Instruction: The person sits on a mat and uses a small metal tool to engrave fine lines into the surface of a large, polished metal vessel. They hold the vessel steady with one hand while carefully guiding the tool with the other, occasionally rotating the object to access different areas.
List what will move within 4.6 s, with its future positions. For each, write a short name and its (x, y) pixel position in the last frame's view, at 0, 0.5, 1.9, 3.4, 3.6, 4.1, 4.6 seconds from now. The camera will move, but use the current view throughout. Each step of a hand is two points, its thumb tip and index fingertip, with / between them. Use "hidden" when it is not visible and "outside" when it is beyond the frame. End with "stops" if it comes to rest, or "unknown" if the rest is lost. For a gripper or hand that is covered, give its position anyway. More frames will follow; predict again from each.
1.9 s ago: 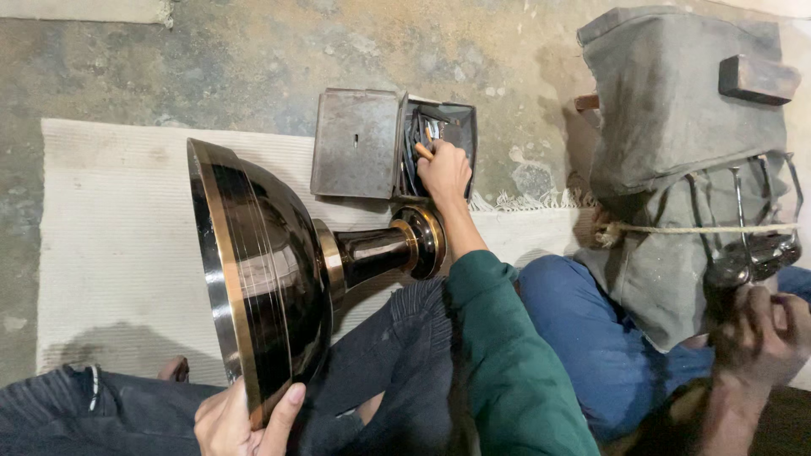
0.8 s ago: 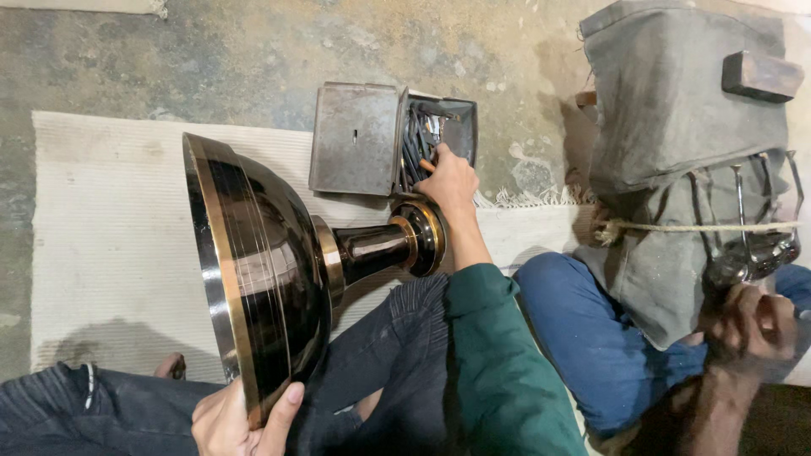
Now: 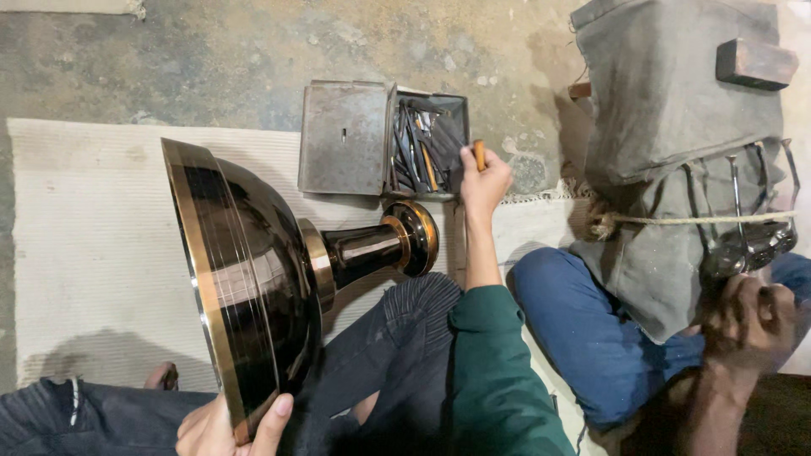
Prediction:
black and brass pedestal vessel: (279, 272) (278, 276) (240, 332) (228, 335) (237, 310) (241, 286) (244, 291)
dark metal divider compass: hidden (442, 132) (351, 388) (434, 309) (387, 274) (345, 271) (321, 300)
orange-handled engraving tool: (480, 157) (425, 155) (427, 381) (401, 440) stops
left hand: (279, 387)/(263, 364) (278, 387)/(265, 365) (331, 425)/(344, 403) (247, 386)/(216, 359) (253, 368)/(236, 383) (252, 380)/(242, 359) (258, 379)/(249, 373)
right hand: (467, 148)/(473, 149) (433, 160)/(433, 151) (399, 369)/(388, 354) (485, 279)/(453, 305) (447, 214)/(410, 244) (395, 217)/(357, 239) (345, 286)/(318, 284)

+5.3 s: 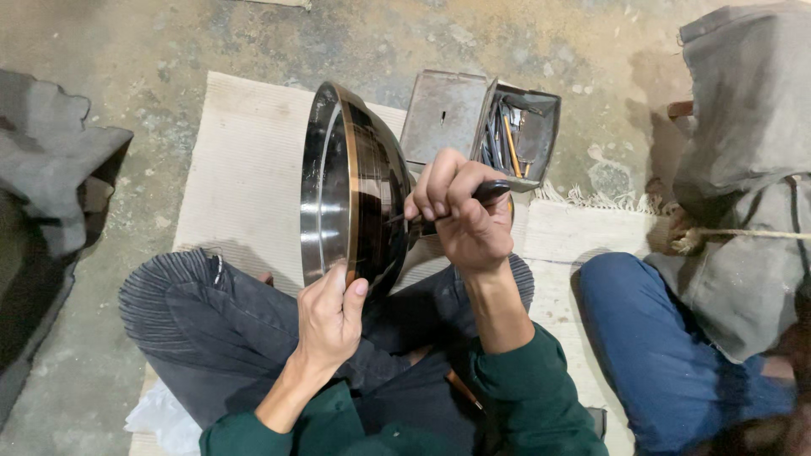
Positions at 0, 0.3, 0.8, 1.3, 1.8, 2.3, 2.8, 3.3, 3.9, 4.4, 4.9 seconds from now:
dark metal divider compass: (456, 203) (455, 204) (464, 183) (465, 186) (472, 184) (458, 182) (461, 177) (484, 165) (481, 167) (482, 168) (487, 171)
left hand: (363, 276)/(354, 276) (363, 278)/(360, 275) (365, 278)/(358, 286) (368, 278)/(351, 291) (368, 281)/(359, 280) (368, 280)/(355, 284) (364, 282)/(355, 293) (362, 279)/(357, 276) (361, 278)/(354, 280) stops
right hand: (476, 209)/(460, 215) (472, 216)/(452, 216) (490, 173)/(453, 201) (523, 154)/(459, 156) (518, 156)/(506, 142) (481, 172)/(469, 159) (481, 183)/(453, 202) (474, 147)/(451, 192) (465, 141)/(450, 196) (465, 141)/(451, 194) (470, 147)/(451, 197)

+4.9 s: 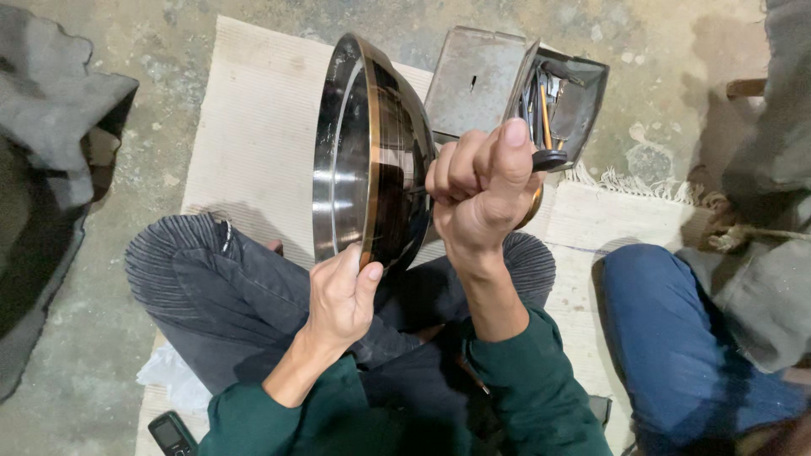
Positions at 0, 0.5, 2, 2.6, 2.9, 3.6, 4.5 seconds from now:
black and brass pedestal vessel: (388, 165) (390, 163) (402, 167) (413, 165) stops
dark metal divider compass: (540, 161) (549, 167) (564, 191) (623, 257) (569, 302) (556, 295) (556, 295)
orange-handled engraving tool: (473, 374) (473, 374) (473, 374) (473, 374) (473, 374) (473, 374) (493, 179)
right hand: (522, 128)/(490, 184) (528, 136)/(491, 192) (532, 171)/(492, 214) (617, 249)/(620, 253) (556, 307)/(564, 308) (509, 361)/(525, 364) (461, 189)/(523, 154)

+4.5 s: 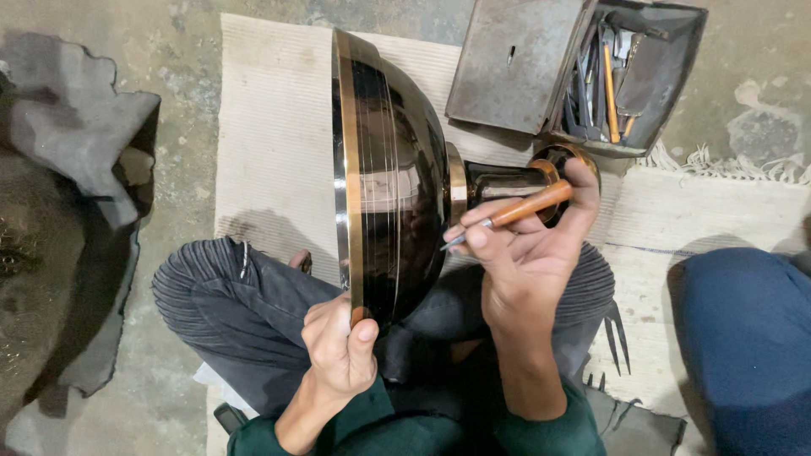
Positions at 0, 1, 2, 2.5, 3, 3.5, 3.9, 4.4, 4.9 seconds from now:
orange-handled engraving tool: (511, 214) (483, 218) (483, 223) (481, 220) (482, 223) (481, 230) stops
right hand: (471, 224)/(565, 162) (446, 227)/(478, 205) (444, 229)/(479, 231) (443, 227)/(475, 233) (442, 228)/(476, 237) (442, 234)/(476, 251) (442, 235)/(476, 251) (450, 231)/(481, 243) (452, 238)/(483, 245)

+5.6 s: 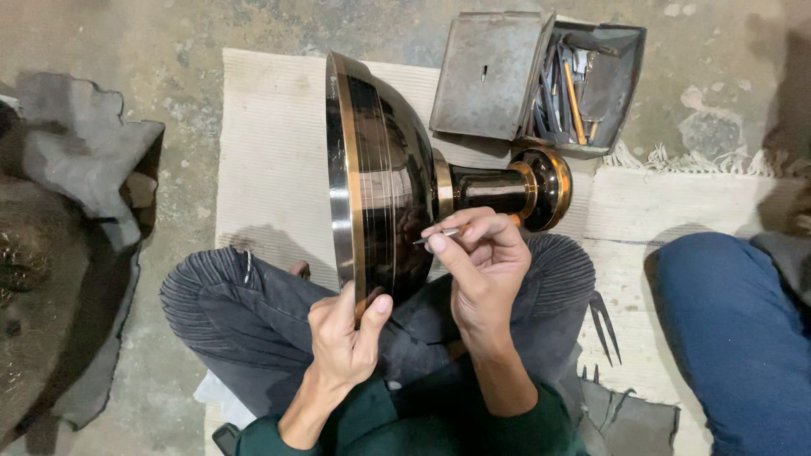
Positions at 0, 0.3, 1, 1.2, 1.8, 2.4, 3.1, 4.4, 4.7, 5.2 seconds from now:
black and brass pedestal vessel: (400, 187) (397, 188) (401, 188) (400, 191) (399, 195) (402, 198) (403, 199) (391, 197) (382, 198) (380, 192)
dark metal divider compass: (603, 324) (603, 324) (603, 324) (603, 324) (603, 324) (603, 324) (609, 324) (505, 286) (442, 258) (397, 220)
orange-handled engraving tool: (464, 231) (449, 219) (485, 225) (587, 277) (661, 348) (643, 354) hidden (634, 353) stops
left hand: (389, 290)/(379, 290) (382, 283)/(379, 275) (381, 281)/(377, 278) (382, 281)/(377, 276) (381, 281)/(379, 273) (380, 282)/(379, 270) (380, 282)/(379, 263) (383, 282)/(371, 290) (375, 288)/(372, 290) (373, 285)/(373, 280)
right hand: (436, 241)/(466, 242) (433, 225)/(460, 223) (487, 228)/(507, 220) (587, 268)/(608, 263) (631, 353)/(631, 341) (615, 363)/(617, 352) (579, 328)/(608, 321) (514, 234)/(563, 192) (474, 200)/(538, 151) (423, 185)/(478, 148)

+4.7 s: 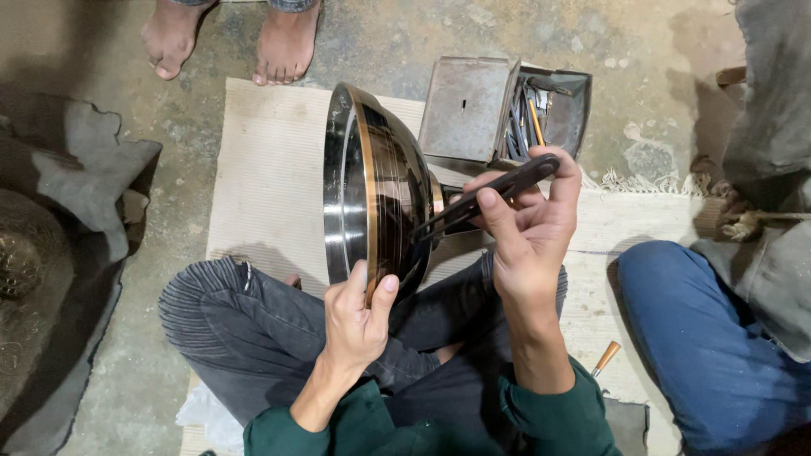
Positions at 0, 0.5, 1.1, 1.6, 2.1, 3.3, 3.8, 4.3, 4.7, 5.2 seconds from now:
dark metal divider compass: (488, 195) (465, 168) (480, 178) (478, 179) (469, 182) (472, 188) (467, 310) (457, 318) (472, 333) (477, 341)
left hand: (393, 276)/(386, 282) (391, 272)/(388, 272) (393, 271)/(388, 269) (392, 270)/(387, 268) (394, 269)/(391, 269) (393, 268)/(390, 266) (454, 331)/(432, 308) (440, 345)/(435, 342) (454, 356)/(441, 355) (451, 359)/(445, 360)
right hand: (483, 191)/(531, 153) (444, 176)/(492, 143) (455, 187)/(506, 153) (458, 188)/(518, 151) (458, 190)/(511, 159) (446, 196)/(518, 168) (455, 319)/(475, 276) (450, 339)/(445, 333) (464, 348)/(460, 336) (474, 352)/(468, 351)

